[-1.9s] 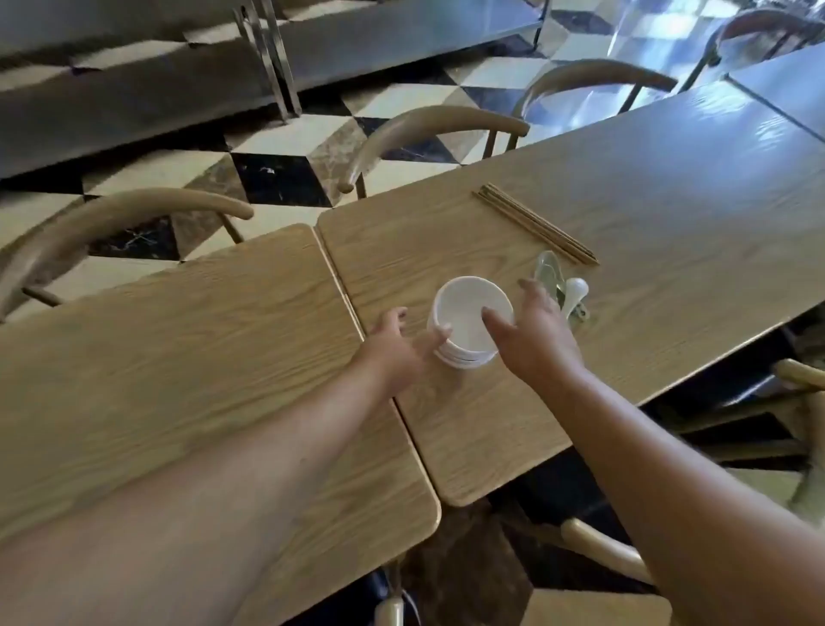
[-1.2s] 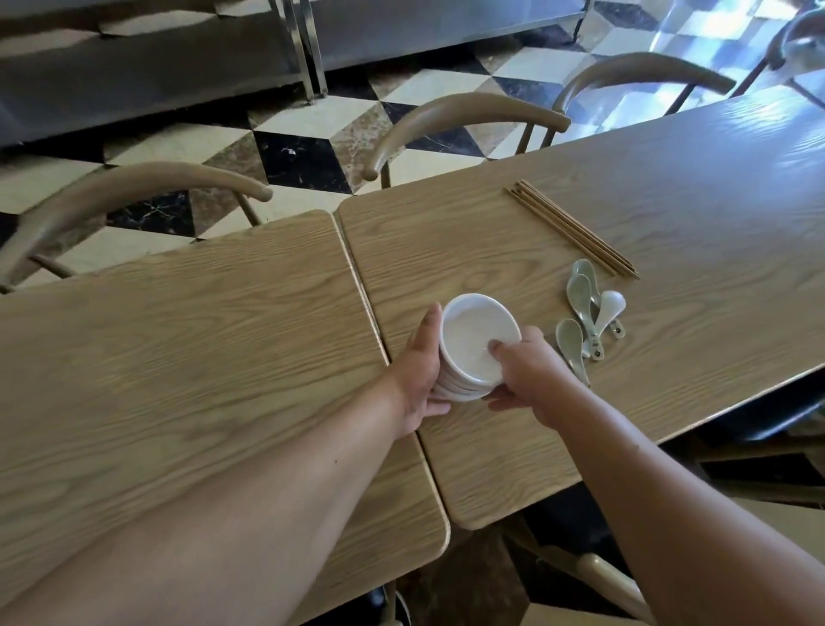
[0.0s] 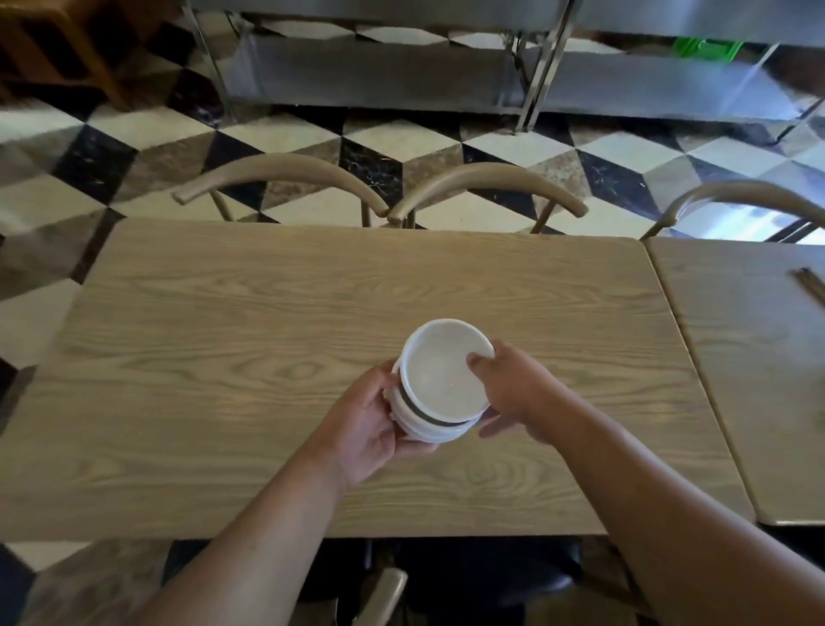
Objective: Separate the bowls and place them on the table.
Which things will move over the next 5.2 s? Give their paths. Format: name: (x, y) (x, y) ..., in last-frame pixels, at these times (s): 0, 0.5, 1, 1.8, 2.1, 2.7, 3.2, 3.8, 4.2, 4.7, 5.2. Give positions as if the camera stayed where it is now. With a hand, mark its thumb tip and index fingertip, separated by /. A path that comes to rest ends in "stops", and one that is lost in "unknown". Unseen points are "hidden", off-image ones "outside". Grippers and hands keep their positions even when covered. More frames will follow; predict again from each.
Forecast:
white bowl: (446, 370) (434, 375) (489, 377) (530, 418) stops
white bowl: (432, 416) (429, 437) (451, 428) (432, 426) (434, 426) (398, 410) (135, 413) (87, 409) (194, 394) (212, 421) (219, 419)
white bowl: hidden hidden hidden hidden hidden hidden hidden (91, 463) (94, 441) (102, 438) (92, 427)
left hand: (408, 382)/(427, 370) (417, 409)/(416, 387) (438, 439)/(447, 393) (427, 450)/(422, 403) (428, 450)/(422, 401) (380, 432)/(380, 384) (38, 390)/(133, 400) (75, 465)/(94, 412) (61, 472)/(70, 422) (73, 465)/(79, 415) (59, 455)/(70, 403)
right hand: (468, 355)/(469, 361) (454, 362)/(454, 361) (507, 369)/(496, 371) (562, 431)/(552, 418) (549, 420)/(552, 420) (428, 387)/(430, 376) (155, 379)/(171, 400) (117, 389)/(110, 416) (215, 406)/(215, 395) (236, 433)/(238, 418) (220, 396)/(255, 381)

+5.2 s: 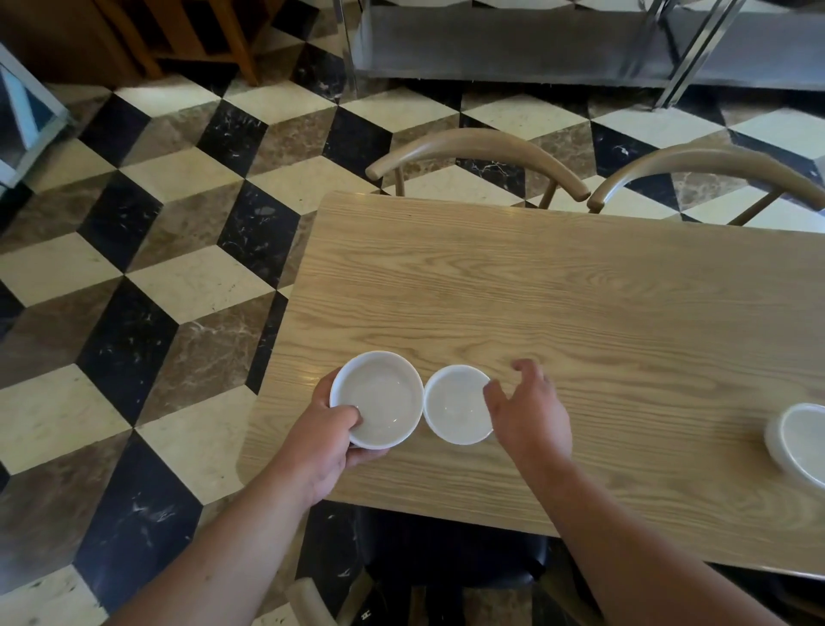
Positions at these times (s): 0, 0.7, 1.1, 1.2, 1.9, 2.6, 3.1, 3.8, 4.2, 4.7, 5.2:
white bowl: (376, 399) (159, 308) (81, 204) (112, 184) (315, 2) outside outside (631, 38) (541, 82) (479, 218) (468, 245)
white bowl: hidden hidden hidden hidden outside outside outside (665, 23) (595, 89) (578, 195) (566, 222)
left hand: (355, 422)/(354, 373) (38, 262)/(104, 281) outside/(12, 174) (6, 125)/(49, 153) outside outside outside (662, 10)/(680, 32) (608, 74)/(617, 101) (594, 176)/(597, 197) (580, 201)/(581, 221)
right hand: (491, 383)/(511, 370) (155, 294)/(176, 281) (58, 190)/(91, 177) (95, 162)/(122, 156) outside outside outside (609, 10)/(620, 27) (519, 67)/(524, 86) (458, 200)/(462, 213) (448, 225)/(449, 236)

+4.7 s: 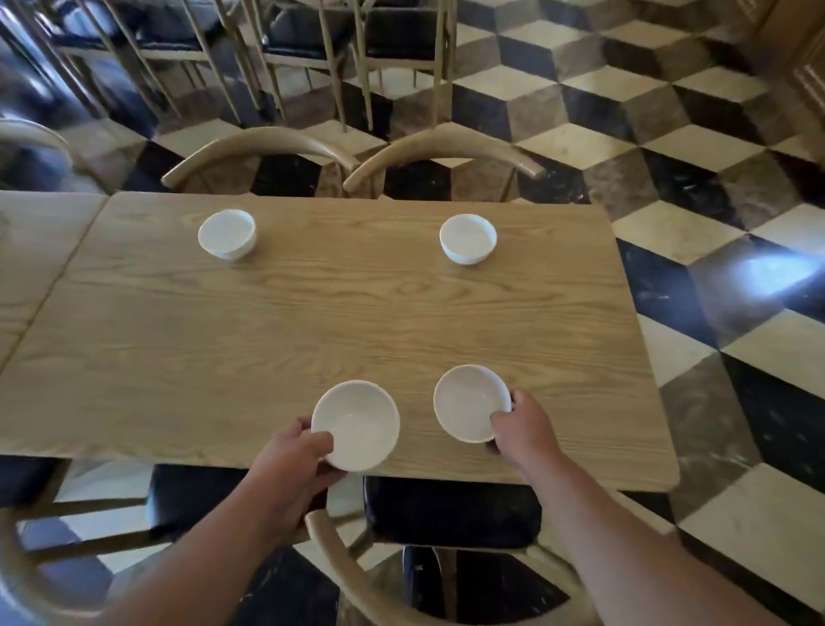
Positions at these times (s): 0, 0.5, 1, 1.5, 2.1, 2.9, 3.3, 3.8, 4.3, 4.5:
white bowl: (472, 403) (476, 389) (477, 391) (334, 386) (434, 372) (488, 387) (512, 388) stops
white bowl: (356, 425) (372, 401) (339, 394) (250, 393) (302, 383) (405, 380) (328, 373) (137, 385) (93, 383) (90, 376)
left hand: (333, 450)/(332, 426) (352, 426)/(351, 409) (321, 421)/(322, 407) (235, 416)/(238, 402) (287, 407)/(292, 392) (385, 403)/(386, 385) (311, 397)/(315, 380) (117, 403)/(119, 394) (93, 399)/(103, 393) (91, 391)/(96, 383)
right hand: (503, 420)/(495, 400) (505, 403)/(501, 389) (491, 398)/(512, 381) (387, 362)/(382, 354) (451, 390)/(454, 381) (512, 403)/(519, 393) (407, 374)/(420, 356) (171, 389)/(208, 349) (138, 381)/(147, 369) (141, 376)/(148, 365)

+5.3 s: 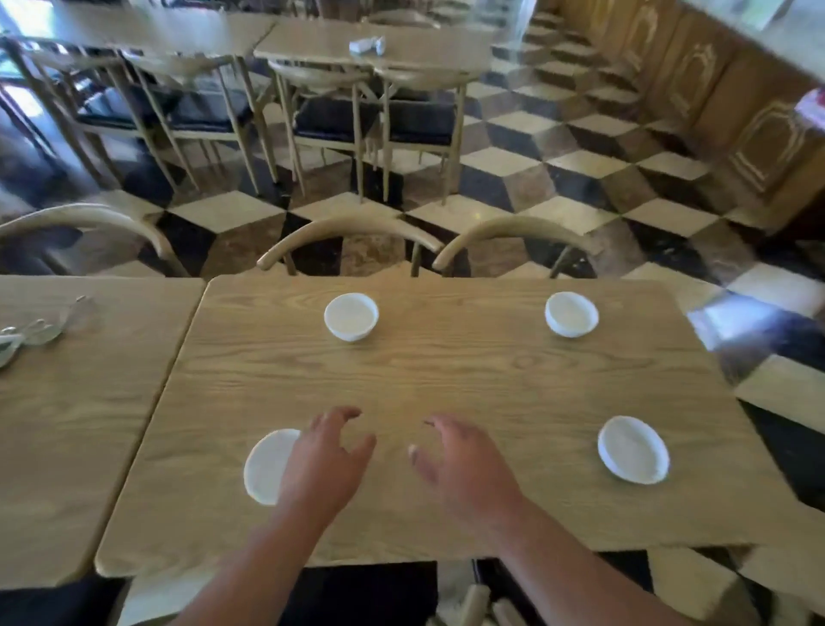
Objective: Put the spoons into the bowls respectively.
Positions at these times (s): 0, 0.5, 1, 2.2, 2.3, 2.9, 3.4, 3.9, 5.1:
left hand: (370, 434)/(358, 410) outside outside outside outside (721, 19)/(682, 11) outside outside/(457, 2) (223, 42)/(214, 58)
right hand: (410, 444)/(425, 417) outside unknown

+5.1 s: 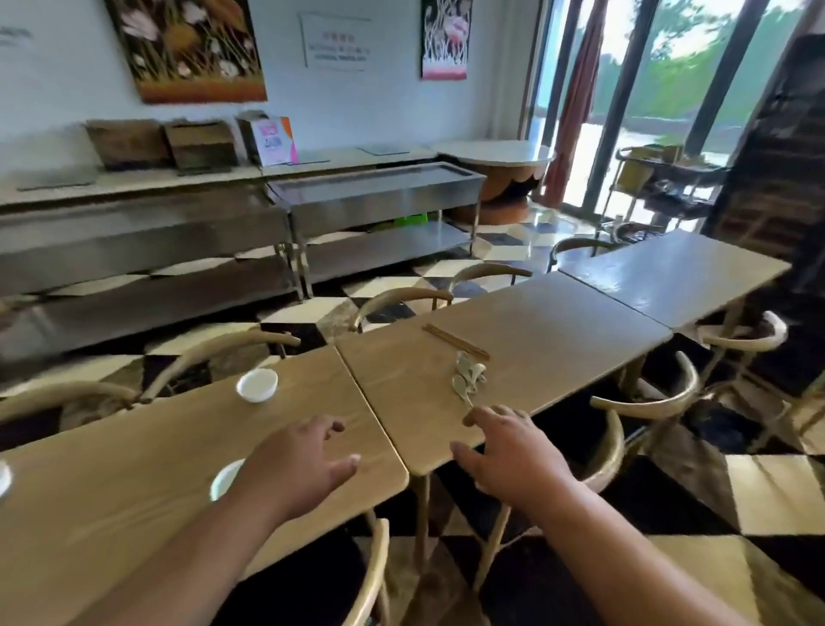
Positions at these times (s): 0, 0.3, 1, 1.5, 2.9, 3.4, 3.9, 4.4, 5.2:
white spoon: (474, 373) (474, 373) (474, 373) (474, 373) (473, 377) (428, 369) (327, 390) (222, 450) (246, 475)
large green ceramic spoon: hidden hidden (466, 358) (466, 358) (461, 362) (417, 354) (312, 378) (200, 442) (194, 468)
green ceramic spoon: (462, 387) (462, 387) (462, 387) (462, 387) (456, 375) (407, 364) (305, 390) (195, 454) (185, 483)
left hand: (363, 454)/(347, 423) (361, 414)/(344, 397) (446, 375)/(434, 374) (474, 384)/(465, 393) (459, 382)/(462, 387) (413, 369)/(423, 374) (318, 389)/(326, 399) (209, 459)/(221, 465) (197, 492)/(207, 496)
right hand: (449, 440)/(464, 417) (402, 401)/(411, 384) (469, 362)/(477, 366) (473, 368)/(487, 380) (464, 379)/(468, 388) (417, 371)/(419, 381) (324, 400)/(332, 405) (210, 469)/(220, 481) (263, 463)/(258, 468)

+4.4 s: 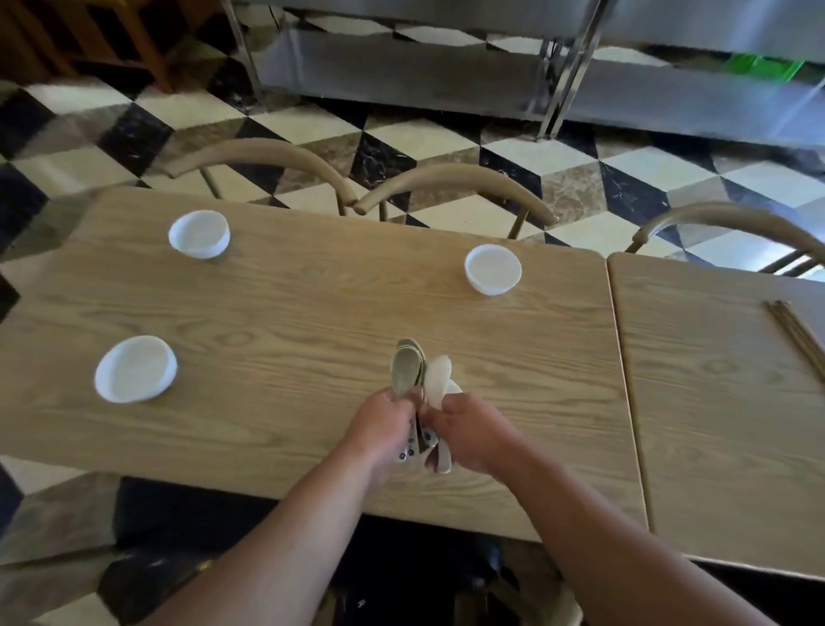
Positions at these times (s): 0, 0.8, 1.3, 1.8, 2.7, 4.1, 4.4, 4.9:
white spoon: (437, 383) (444, 410) (437, 417) (437, 417) (437, 417) (437, 417) (437, 417) hidden
large green ceramic spoon: (418, 361) (395, 386) (391, 397) (390, 392) (174, 372) (151, 372) stops
green ceramic spoon: (405, 373) (379, 396) (375, 408) (374, 402) (129, 381) (23, 353) outside outside
left hand: (420, 390)/(430, 407) (388, 414)/(398, 430) (386, 423)/(396, 436) (385, 418)/(396, 427) (135, 396)/(156, 410) (19, 366)/(48, 372) outside outside
right hand: (417, 412)/(424, 439) (473, 418)/(462, 414) (457, 411)/(464, 414) (463, 402)/(479, 393) (163, 427)/(160, 412) (137, 346)/(154, 333) outside outside

